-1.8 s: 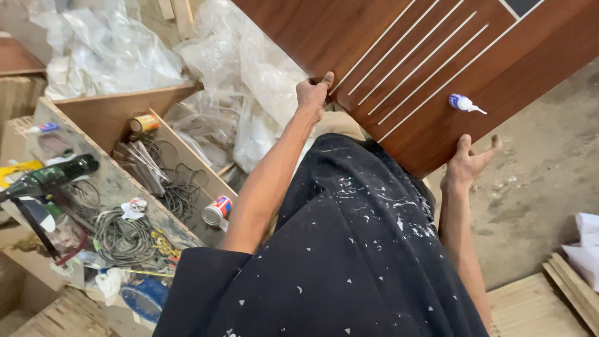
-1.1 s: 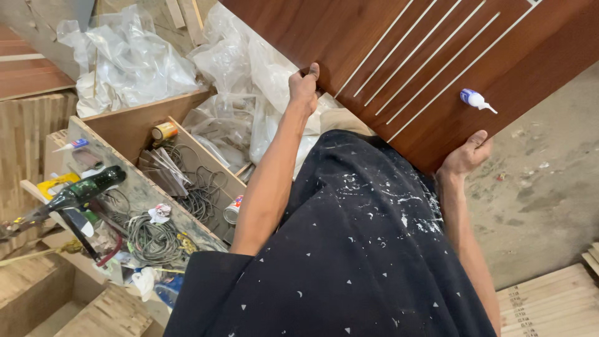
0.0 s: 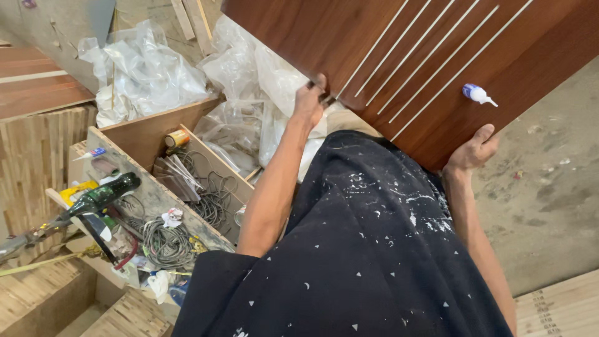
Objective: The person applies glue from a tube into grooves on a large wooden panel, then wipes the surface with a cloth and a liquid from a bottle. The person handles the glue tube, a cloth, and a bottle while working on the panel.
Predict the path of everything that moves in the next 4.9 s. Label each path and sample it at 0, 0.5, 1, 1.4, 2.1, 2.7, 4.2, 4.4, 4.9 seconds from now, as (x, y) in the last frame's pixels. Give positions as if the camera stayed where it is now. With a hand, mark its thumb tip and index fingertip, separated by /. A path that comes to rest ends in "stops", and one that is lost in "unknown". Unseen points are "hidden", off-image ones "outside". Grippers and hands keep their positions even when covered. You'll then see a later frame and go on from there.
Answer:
small blue and white glue tube: (475, 94) (475, 94) (475, 94) (475, 94) (461, 131) (438, 114) (422, 75) stops
left hand: (325, 68)/(327, 68) (323, 61)/(327, 63) (321, 56)/(324, 53) (333, 70)/(338, 70) (375, 115)/(378, 112) (379, 111)/(377, 112) (393, 118)/(391, 115) stops
right hand: (498, 118)/(489, 108) (501, 117)/(502, 106) (498, 111)/(544, 105) (468, 94)/(501, 75) (450, 139)/(458, 121) (435, 119)/(434, 101) (425, 71)/(424, 61) (423, 69)/(421, 55) (422, 67)/(425, 59)

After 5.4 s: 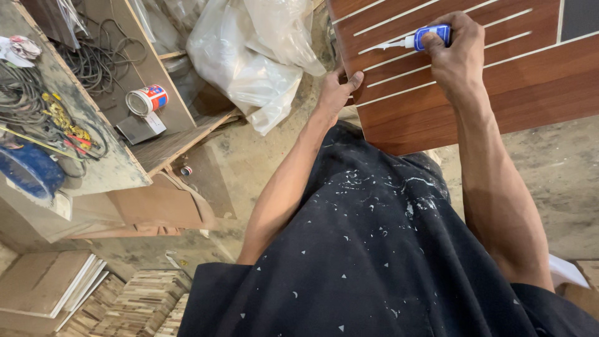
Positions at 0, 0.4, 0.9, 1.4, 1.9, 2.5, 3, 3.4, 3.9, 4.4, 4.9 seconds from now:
small blue and white glue tube: (426, 38) (426, 37) (435, 39) (505, 80) (500, 91) (505, 89) (508, 84) stops
left hand: (363, 72)/(363, 67) (363, 71)/(363, 67) (353, 59)/(356, 57) (349, 43)/(354, 43) (341, 47)/(343, 54) (340, 45)/(340, 58) (343, 39)/(346, 48) (343, 39)/(346, 47) (344, 39)/(348, 43) (344, 49)/(346, 54) (346, 48)/(346, 51)
right hand: (425, 33)/(433, 28) (423, 33)/(430, 30) (435, 33)/(440, 29) (501, 78)/(504, 70) (501, 102)/(505, 89) (503, 98)/(511, 83) (508, 97)/(515, 77) (508, 93)/(514, 77) (507, 91)/(513, 75) (505, 96)/(515, 78) (504, 87)/(514, 76)

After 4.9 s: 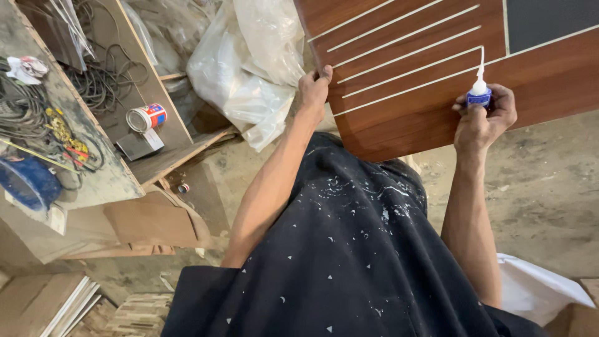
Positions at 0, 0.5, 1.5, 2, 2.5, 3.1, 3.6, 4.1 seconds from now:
small blue and white glue tube: (478, 94) (466, 87) (542, 196) outside outside outside outside hidden
left hand: (330, 65)/(332, 69) (317, 50)/(323, 54) (432, 129)/(420, 91) outside outside outside unknown
right hand: (477, 99)/(485, 88) (467, 92)/(470, 81) (539, 198)/(553, 190) outside outside outside outside unknown

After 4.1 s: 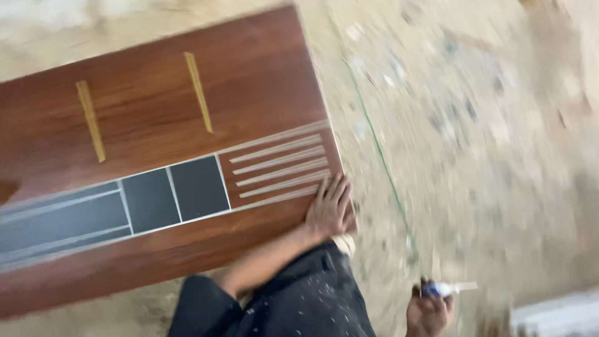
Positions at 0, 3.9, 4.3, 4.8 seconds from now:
small blue and white glue tube: (436, 289) outside hidden hidden
left hand: (354, 215)/(347, 183) outside outside outside
right hand: (435, 291)/(444, 283) outside outside outside

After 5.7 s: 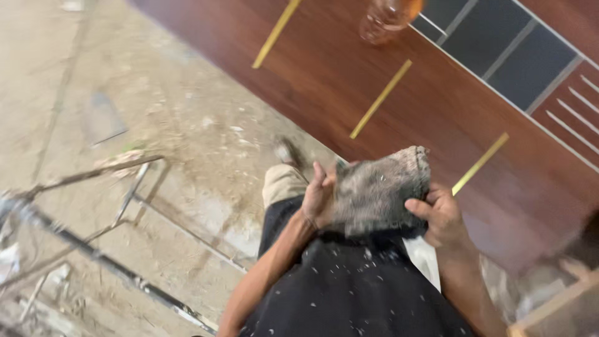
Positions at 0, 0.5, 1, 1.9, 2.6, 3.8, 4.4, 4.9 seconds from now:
dark grey cloth: (379, 194) (358, 164) (426, 157) (415, 139) (389, 124) (481, 191) (505, 199) (511, 185)
left hand: (313, 156)/(355, 154) (327, 169)/(329, 113) (383, 176)/(404, 161) (407, 143)/(433, 125) (353, 132)/(369, 104) (427, 189)/(418, 188) (461, 188)/(462, 174) (401, 51)/(373, 4)
right hand: (411, 205)/(400, 188) (386, 190)/(417, 163) (464, 198)/(495, 190) (450, 158)/(420, 145) (421, 137)/(436, 127) (508, 175)/(492, 162) (540, 160)/(523, 145) (532, 158)/(516, 146)

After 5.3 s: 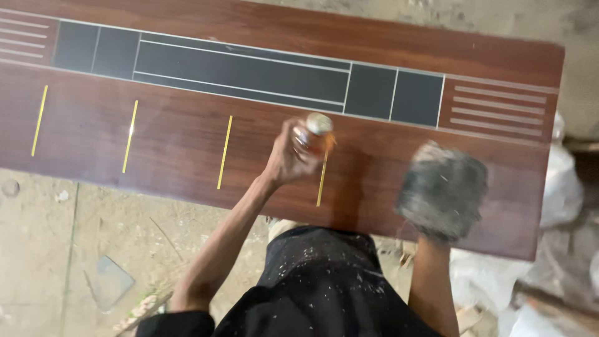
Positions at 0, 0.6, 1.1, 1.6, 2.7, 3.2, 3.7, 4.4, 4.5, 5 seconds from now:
dark grey cloth: (443, 192) (342, 207) (369, 211) (501, 193) hidden (237, 191) (386, 218) (176, 179) (245, 182) (207, 152)
clear plastic bottle of orange liquid: (314, 139) (282, 204) (307, 208) (321, 220) (222, 223) (170, 214) (147, 253) (23, 220) (24, 218) (51, 187)
left hand: (323, 151)/(311, 121) (280, 232)/(287, 187) (305, 236)/(309, 192) (331, 247)/(317, 200) (243, 240)/(232, 208) (188, 238)/(189, 200) (169, 262)/(149, 231) (51, 231)/(12, 197) (50, 230)/(17, 195) (71, 202)/(46, 167)
right hand: (455, 161)/(443, 156) (358, 179)/(347, 176) (392, 191)/(374, 178) (509, 180)/(523, 175) unknown

